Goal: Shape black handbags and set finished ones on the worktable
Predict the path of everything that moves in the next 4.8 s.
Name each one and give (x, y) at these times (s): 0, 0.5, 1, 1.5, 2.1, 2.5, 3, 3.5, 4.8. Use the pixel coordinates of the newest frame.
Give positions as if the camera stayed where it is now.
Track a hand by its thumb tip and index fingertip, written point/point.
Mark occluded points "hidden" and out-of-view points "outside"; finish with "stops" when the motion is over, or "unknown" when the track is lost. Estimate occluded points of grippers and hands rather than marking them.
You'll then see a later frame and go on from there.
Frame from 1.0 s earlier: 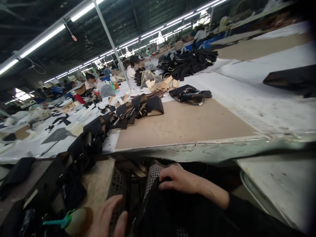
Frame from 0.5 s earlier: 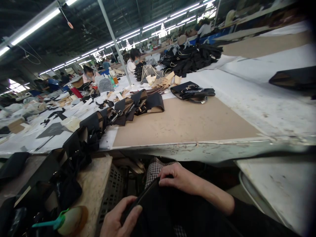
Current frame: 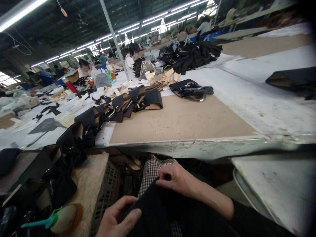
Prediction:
black handbag: (163, 212) (156, 218) (154, 223) (155, 227) (154, 227) (156, 226) (154, 225) (165, 217) (168, 224)
left hand: (140, 207)/(141, 206) (138, 206)/(133, 210) (136, 205)/(132, 214) (131, 223)/(135, 217) (134, 211)/(135, 214) (140, 203)/(136, 210) (134, 185)/(137, 193) (152, 203)/(152, 195) (168, 214)/(164, 185)
right hand: (157, 182)/(163, 184) (156, 183)/(160, 185) (154, 184)/(160, 188) (154, 186)/(161, 189) (154, 188)/(161, 190) (156, 187)/(163, 190) (154, 187)/(161, 189) (157, 186)/(162, 188) (158, 193)/(157, 192)

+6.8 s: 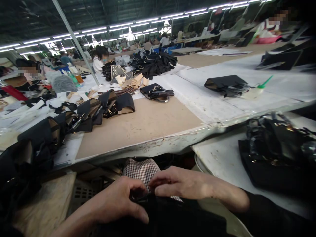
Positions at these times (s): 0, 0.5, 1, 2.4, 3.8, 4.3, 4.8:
black handbag: (165, 219) (159, 234) outside outside outside outside outside
left hand: (149, 226)/(146, 205) (142, 223)/(139, 214) (145, 218)/(148, 219) (139, 215)/(149, 214) (139, 233)/(144, 220) (134, 217)/(124, 234) (134, 232)/(134, 234)
right hand: (161, 193)/(151, 193) (152, 214)/(141, 205) (153, 217)/(149, 215) (158, 215)/(149, 212) (160, 211)/(162, 213) (160, 214)/(162, 215) (159, 218)/(161, 217)

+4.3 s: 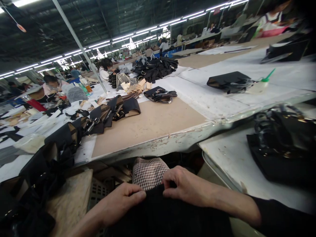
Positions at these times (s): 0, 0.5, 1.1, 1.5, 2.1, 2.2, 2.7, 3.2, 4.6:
black handbag: (165, 215) (166, 221) (168, 219) (165, 219) (165, 223) (166, 223) (168, 225) (169, 223) (162, 229)
left hand: (147, 195)/(140, 209) (148, 207)/(148, 211) (149, 206)/(152, 207) (146, 206)/(145, 201) (144, 204)/(147, 209) (144, 205)/(147, 210) (148, 202)/(150, 204) (145, 198)/(148, 203) (137, 214)/(136, 210)
right hand: (169, 195)/(170, 196) (168, 198)/(170, 197) (166, 190)/(158, 179) (153, 201)/(150, 197) (155, 200)/(152, 198) (156, 201)/(152, 199) (154, 203)/(150, 199) (154, 200)/(151, 199) (146, 206)/(145, 205)

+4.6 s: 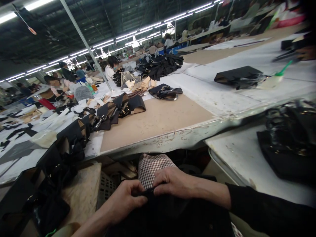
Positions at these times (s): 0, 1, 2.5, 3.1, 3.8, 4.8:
black handbag: (170, 216) (173, 219) (178, 198) (182, 195) (175, 198) (178, 201)
left hand: (147, 202)/(145, 199) (149, 208)/(148, 199) (163, 189)/(165, 187) (173, 189)/(175, 190) (166, 190)/(169, 192) (170, 193)/(164, 194)
right hand: (155, 195)/(154, 195) (156, 199)/(155, 197) (195, 190)/(187, 182) (196, 185)/(185, 177) (181, 182)/(181, 183) (186, 183)/(185, 184)

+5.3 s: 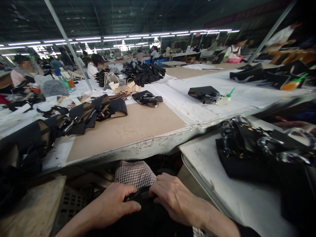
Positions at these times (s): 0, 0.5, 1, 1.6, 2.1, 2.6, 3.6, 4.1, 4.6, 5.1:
black handbag: (147, 215) (147, 210) (150, 212) (148, 218) (144, 215) (148, 221) (151, 216) (153, 211) (170, 195) (178, 192)
left hand: (138, 207)/(131, 209) (136, 204)/(140, 204) (133, 206)/(142, 201) (151, 199)/(139, 208) (128, 199)/(115, 207) (135, 201)/(121, 210) (128, 208)/(132, 205) (130, 198)/(139, 190) (155, 181)/(153, 185) (167, 177)/(164, 176)
right hand: (158, 200)/(153, 202) (158, 188)/(159, 191) (162, 190)/(156, 192) (158, 195)/(155, 198) unknown

